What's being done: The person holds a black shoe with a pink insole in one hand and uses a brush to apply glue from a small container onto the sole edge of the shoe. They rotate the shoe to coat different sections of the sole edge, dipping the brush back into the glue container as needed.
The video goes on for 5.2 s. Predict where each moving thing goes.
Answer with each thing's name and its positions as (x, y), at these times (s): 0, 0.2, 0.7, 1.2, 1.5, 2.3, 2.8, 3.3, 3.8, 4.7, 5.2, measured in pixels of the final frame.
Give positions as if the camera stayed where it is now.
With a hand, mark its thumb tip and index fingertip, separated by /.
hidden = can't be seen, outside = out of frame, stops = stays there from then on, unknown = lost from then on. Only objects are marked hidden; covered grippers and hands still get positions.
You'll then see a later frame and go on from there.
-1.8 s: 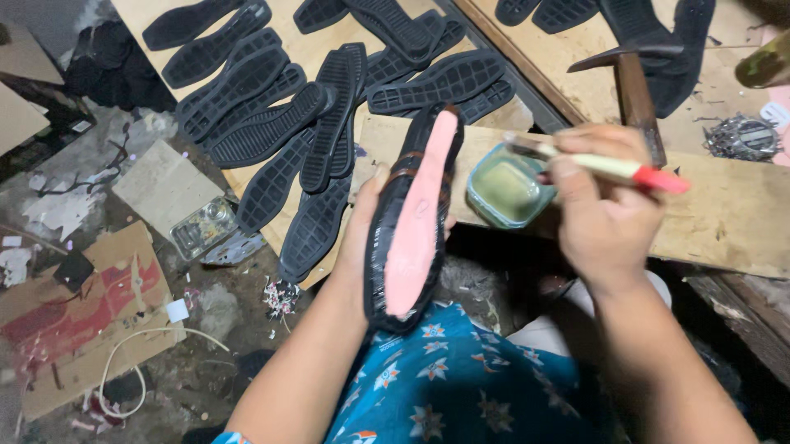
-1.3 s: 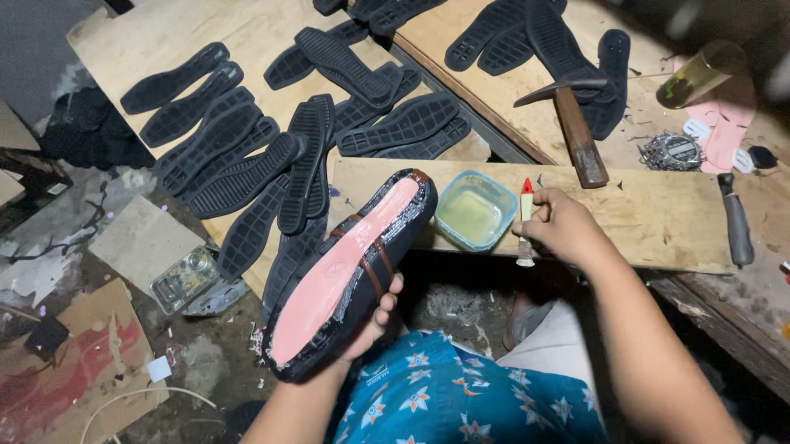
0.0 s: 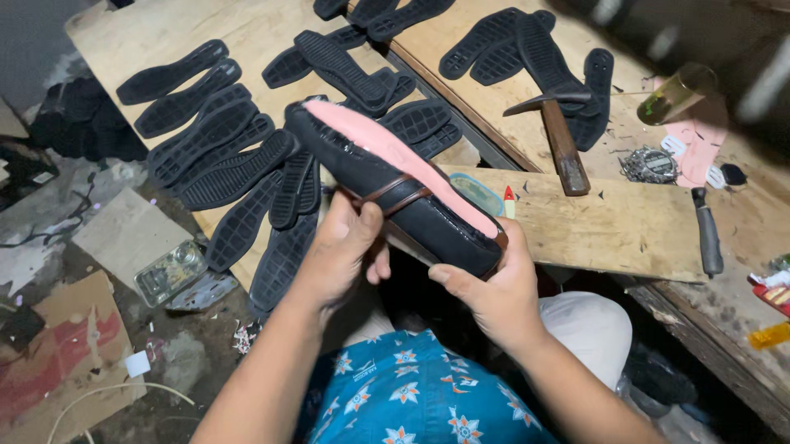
black shoe with pink insole and brown strap: (397, 187) (403, 174) (382, 160) (380, 162) (405, 181) (406, 180) (401, 181) (400, 184) (398, 185) (394, 191) (393, 192)
glue brush with cream and red handle: (510, 206) (510, 206) (507, 213) (534, 211) (561, 274) (512, 290) (514, 297) (503, 278) (501, 277) (499, 284) (494, 282)
left hand: (353, 201)/(389, 176) (377, 197)/(386, 146) (385, 169)/(365, 106) (380, 168)/(375, 115) (407, 182)/(407, 135) (410, 187)/(408, 138) (405, 183)/(405, 138) (397, 175)/(401, 145) (394, 174)/(403, 150) (386, 172)/(400, 165) (384, 172)/(399, 162)
right hand: (439, 271)/(470, 214) (418, 287)/(459, 231) (508, 226)/(522, 204) (525, 213)/(541, 198) (524, 279)/(553, 257) (479, 289)/(508, 268) (479, 293)/(504, 275) (471, 279)/(496, 260) (469, 277)/(494, 258) (470, 288)/(489, 269) (464, 290)/(484, 268)

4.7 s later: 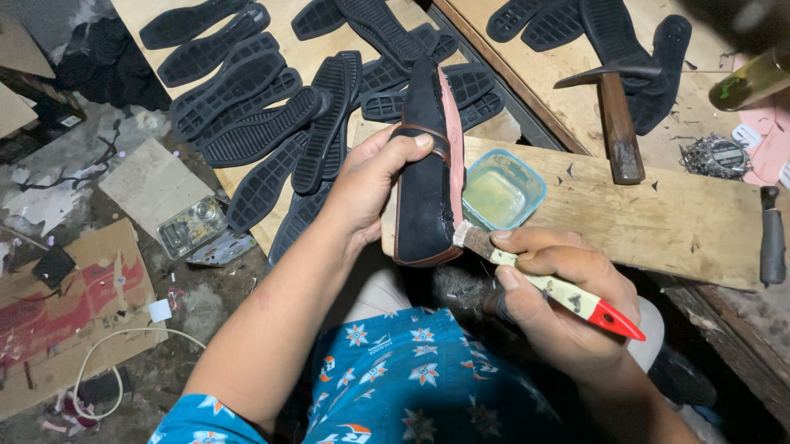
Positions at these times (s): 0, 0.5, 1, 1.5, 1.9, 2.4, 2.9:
black shoe with pink insole and brown strap: (430, 165) (428, 166) (432, 171) (443, 239) (418, 263) (407, 251) (389, 246)
glue brush with cream and red handle: (549, 284) (544, 282) (548, 277) (542, 257) (630, 221) (592, 266) (555, 216)
left hand: (424, 144)/(439, 136) (421, 143)/(437, 134) (419, 157)/(440, 140) (415, 237)/(463, 194) (379, 261)/(445, 225) (366, 249)/(429, 222) (348, 238)/(411, 214)
right hand: (508, 280)/(533, 262) (501, 281)/(528, 260) (506, 278)/(529, 258) (505, 253)/(524, 243) (612, 203)/(619, 190) (566, 257)/(578, 238) (547, 216)/(573, 199)

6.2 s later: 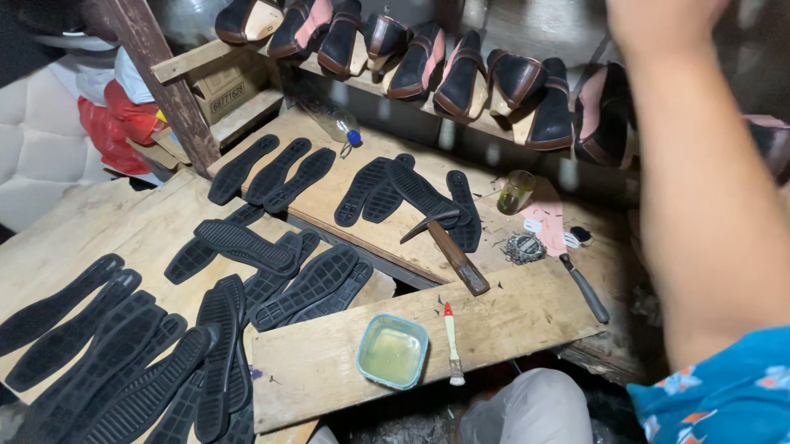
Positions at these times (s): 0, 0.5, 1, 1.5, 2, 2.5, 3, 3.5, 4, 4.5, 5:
black shoe with pink insole and brown strap: hidden (413, 417) (359, 418) outside outside outside outside outside outside outside outside
glue brush with cream and red handle: (452, 343) (452, 343) (452, 343) (469, 320) (393, 352) (456, 355) (465, 409) (481, 380) (469, 392) (453, 402) (441, 414)

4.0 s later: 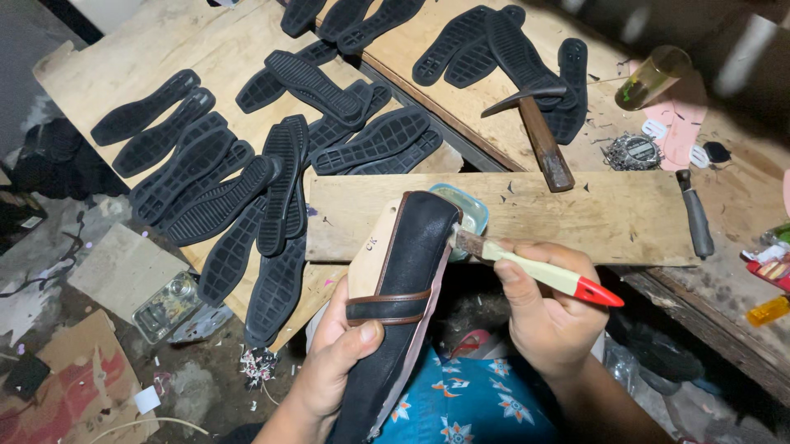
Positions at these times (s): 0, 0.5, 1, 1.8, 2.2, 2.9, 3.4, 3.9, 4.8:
black shoe with pink insole and brown strap: (397, 314) (393, 312) (391, 312) (387, 305) (386, 306) (384, 302) (382, 296) stops
glue brush with cream and red handle: (536, 268) (517, 270) (500, 277) (483, 296) (492, 288) (479, 300) (485, 291) (470, 322) (455, 319)
left hand: (373, 326)/(390, 265) (372, 322)/(386, 266) (370, 317)/(384, 265) (367, 309)/(382, 258) (364, 309)/(381, 260) (361, 306)/(377, 260) (365, 310)/(369, 257) (359, 298)/(379, 261) (359, 292)/(373, 260)
right hand: (509, 266)/(532, 250) (492, 269)/(512, 251) (475, 276)/(497, 260) (459, 300)/(480, 279) (473, 295)/(488, 277) (463, 309)/(474, 288) (471, 303)/(477, 285) (455, 327)/(467, 302) (448, 327)/(450, 306)

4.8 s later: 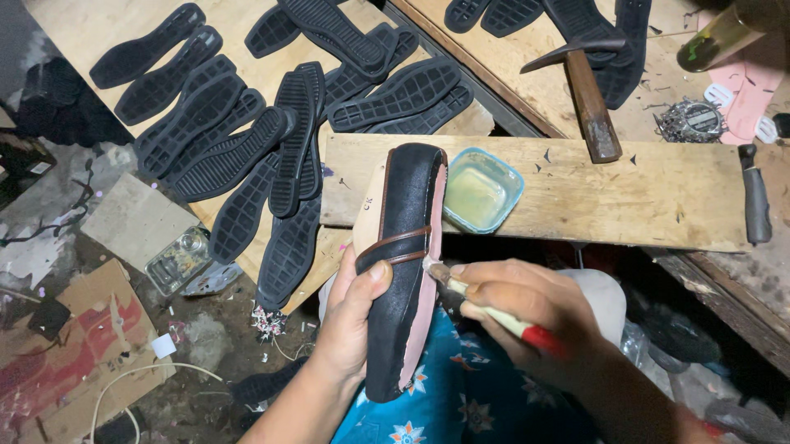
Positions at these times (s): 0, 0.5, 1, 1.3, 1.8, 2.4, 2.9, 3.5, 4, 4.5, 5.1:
black shoe with pink insole and brown strap: (402, 269) (388, 274) (403, 271) (419, 277) (412, 265) (399, 251) (396, 250) (402, 253) (406, 244) (399, 239) (391, 226)
glue brush with cream and red handle: (496, 308) (484, 179) (556, 229) (548, 257) (515, 292) (544, 239) (526, 218) (547, 250) (535, 258) (522, 274) (516, 295)
left hand: (381, 266)/(395, 231) (359, 264)/(386, 242) (371, 252)/(420, 252) (390, 260)/(431, 242) (385, 260)/(406, 234) (378, 264)/(393, 223) (383, 267)/(381, 217) (370, 255)/(397, 226) (393, 260)/(396, 213) (398, 260)/(385, 208) (390, 249)/(376, 199)
right hand: (476, 308)/(482, 288) (473, 188)/(484, 177) (537, 238)/(530, 221) (524, 266)/(529, 243) (484, 293)/(504, 267) (515, 248)/(514, 232) (515, 221)/(507, 215) (534, 247)/(541, 228) (510, 263)/(521, 244) (494, 279)/(508, 256) (486, 297)/(498, 271)

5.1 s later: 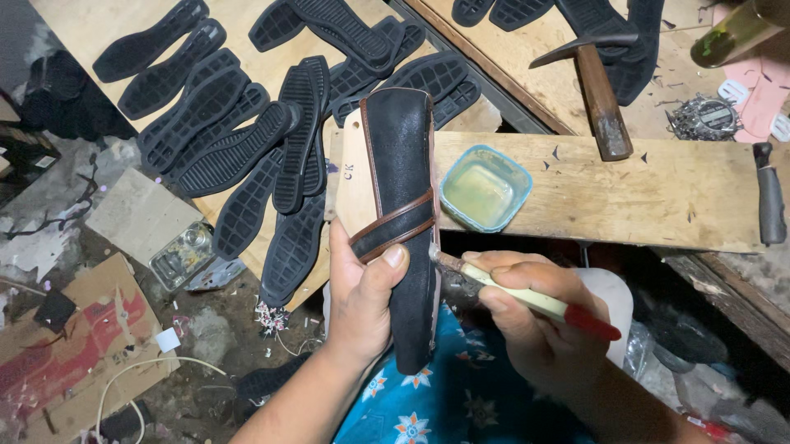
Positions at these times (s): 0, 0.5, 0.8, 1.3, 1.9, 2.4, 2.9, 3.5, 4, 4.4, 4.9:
black shoe with pink insole and brown strap: (397, 224) (388, 222) (383, 227) (386, 228) (419, 224) (415, 223) (406, 220) (398, 217) (402, 230) (397, 226) (390, 222)
glue brush with cream and red handle: (525, 296) (517, 325) (543, 221) (528, 167) (566, 263) (546, 274) (532, 293) (520, 329) (525, 287) (520, 306) (517, 327)
left hand: (397, 248)/(382, 197) (383, 238)/(373, 200) (372, 238)/(367, 201) (363, 240)/(371, 198) (403, 246)/(400, 184) (406, 248)/(390, 170) (399, 235)/(384, 177) (392, 221)/(381, 183) (391, 219)/(379, 187) (383, 213)/(371, 183) (379, 207)/(371, 185)
right hand: (493, 297)/(507, 271) (485, 331)/(497, 304) (512, 229)/(519, 225) (508, 179)/(522, 165) (546, 272)/(554, 248) (522, 278)/(534, 255) (505, 302)/(517, 273) (493, 340)/(500, 321) (499, 294)/(514, 269) (491, 314)/(503, 286) (485, 337)/(496, 312)

